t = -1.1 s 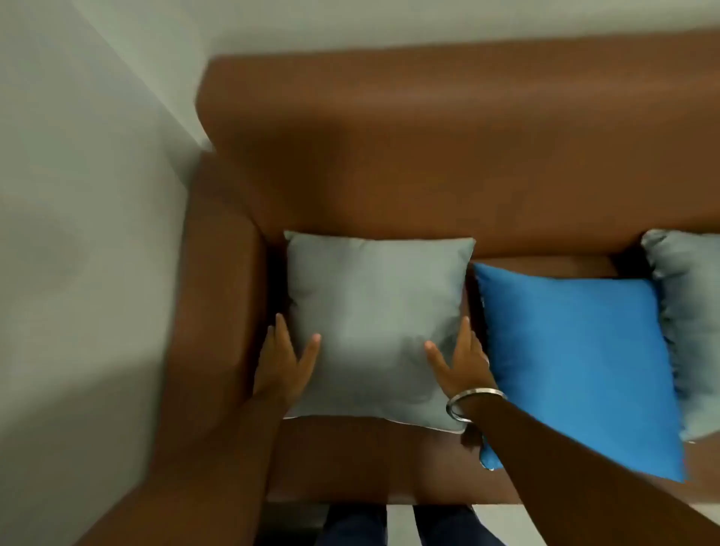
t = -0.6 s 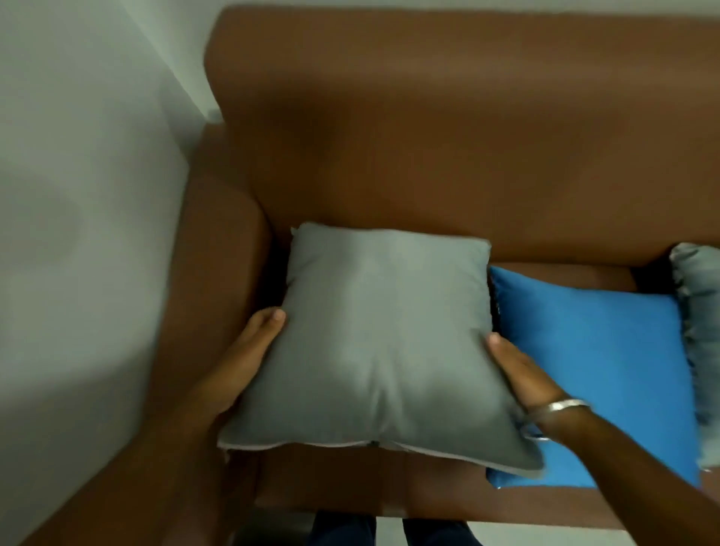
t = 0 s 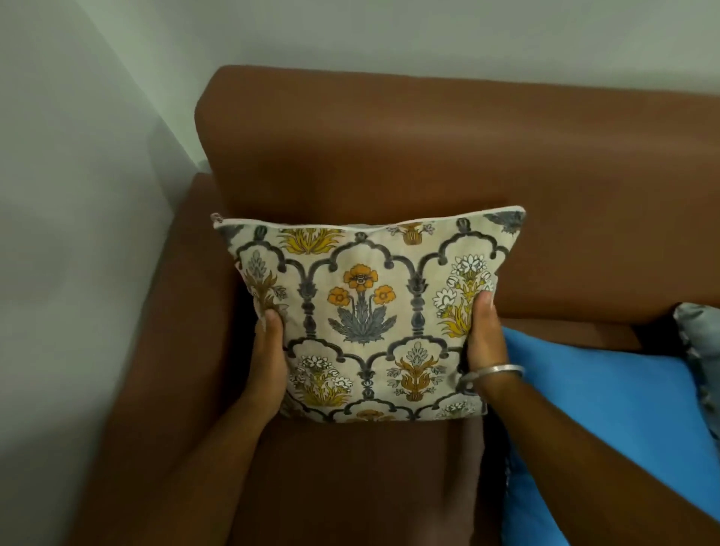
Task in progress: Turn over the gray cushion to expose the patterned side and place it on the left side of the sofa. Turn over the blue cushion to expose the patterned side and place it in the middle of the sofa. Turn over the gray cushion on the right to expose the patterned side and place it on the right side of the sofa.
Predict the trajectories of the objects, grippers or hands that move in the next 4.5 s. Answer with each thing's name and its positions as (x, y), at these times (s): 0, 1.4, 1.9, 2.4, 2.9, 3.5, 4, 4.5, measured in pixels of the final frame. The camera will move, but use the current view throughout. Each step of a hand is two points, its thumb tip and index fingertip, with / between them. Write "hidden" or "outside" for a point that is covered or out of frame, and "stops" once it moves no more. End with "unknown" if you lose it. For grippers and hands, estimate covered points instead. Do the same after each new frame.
blue cushion with fan-patterned side: (619, 439) (608, 466) (674, 452) (605, 330) (605, 322) (583, 327) stops
gray cushion with cream floral side: (704, 355) (704, 355) (704, 355) (704, 355) (704, 355) (704, 355) (709, 420) outside
left hand: (276, 305)/(283, 295) (564, 446)/(522, 406) (571, 408)/(562, 418) (546, 310)/(494, 311) (620, 374)/(637, 328) outside outside/(711, 394) outside
right hand: (480, 282)/(460, 280) (703, 469)/(709, 458) outside outside/(691, 293) (635, 391)/(635, 347) outside outside outside

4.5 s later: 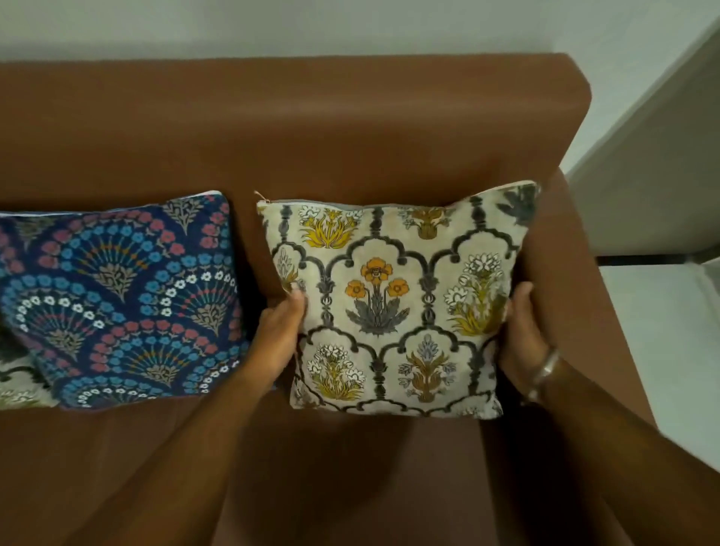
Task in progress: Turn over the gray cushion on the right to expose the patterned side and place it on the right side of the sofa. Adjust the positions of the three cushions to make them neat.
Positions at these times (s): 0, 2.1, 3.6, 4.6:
gray cushion with cream floral side: (19, 381) (19, 381) (19, 381) outside
blue cushion with fan-patterned side: (122, 304) (122, 304) outside outside
gray cushion with cream floral side: (396, 306) (391, 279) (106, 294) hidden
left hand: (298, 280)/(307, 293) (308, 315)/(323, 308) outside/(38, 354) outside
right hand: (512, 278)/(455, 285) (454, 214)/(464, 191) (21, 268)/(100, 219) outside

